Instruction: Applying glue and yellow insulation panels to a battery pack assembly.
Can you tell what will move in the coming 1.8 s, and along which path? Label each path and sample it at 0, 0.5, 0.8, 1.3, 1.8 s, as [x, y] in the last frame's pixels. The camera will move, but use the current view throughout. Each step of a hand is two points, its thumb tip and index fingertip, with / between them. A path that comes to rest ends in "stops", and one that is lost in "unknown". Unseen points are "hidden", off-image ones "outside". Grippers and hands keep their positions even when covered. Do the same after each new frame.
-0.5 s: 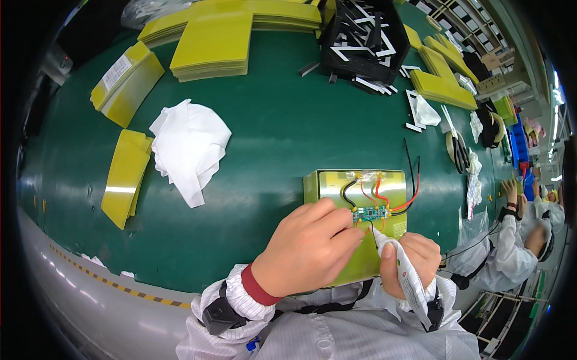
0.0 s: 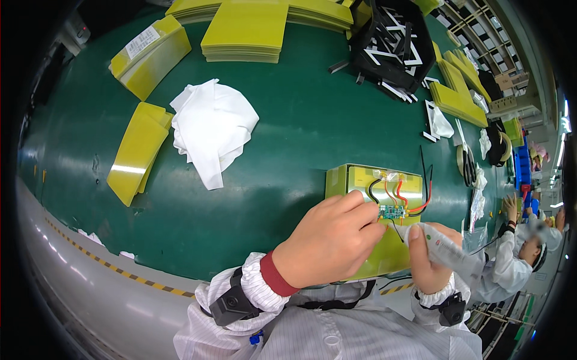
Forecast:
white glue tube: [444, 251] [455, 244] [459, 220] [476, 195] [504, 258]
left hand: [372, 238]/[378, 231] [369, 239]/[376, 233] [371, 238]/[379, 232] [360, 239]/[370, 234] [409, 325]/[420, 306]
right hand: [409, 233]/[411, 242] [425, 227]/[416, 240] [432, 211]/[426, 215] [477, 186]/[478, 220] [509, 249]/[500, 259]

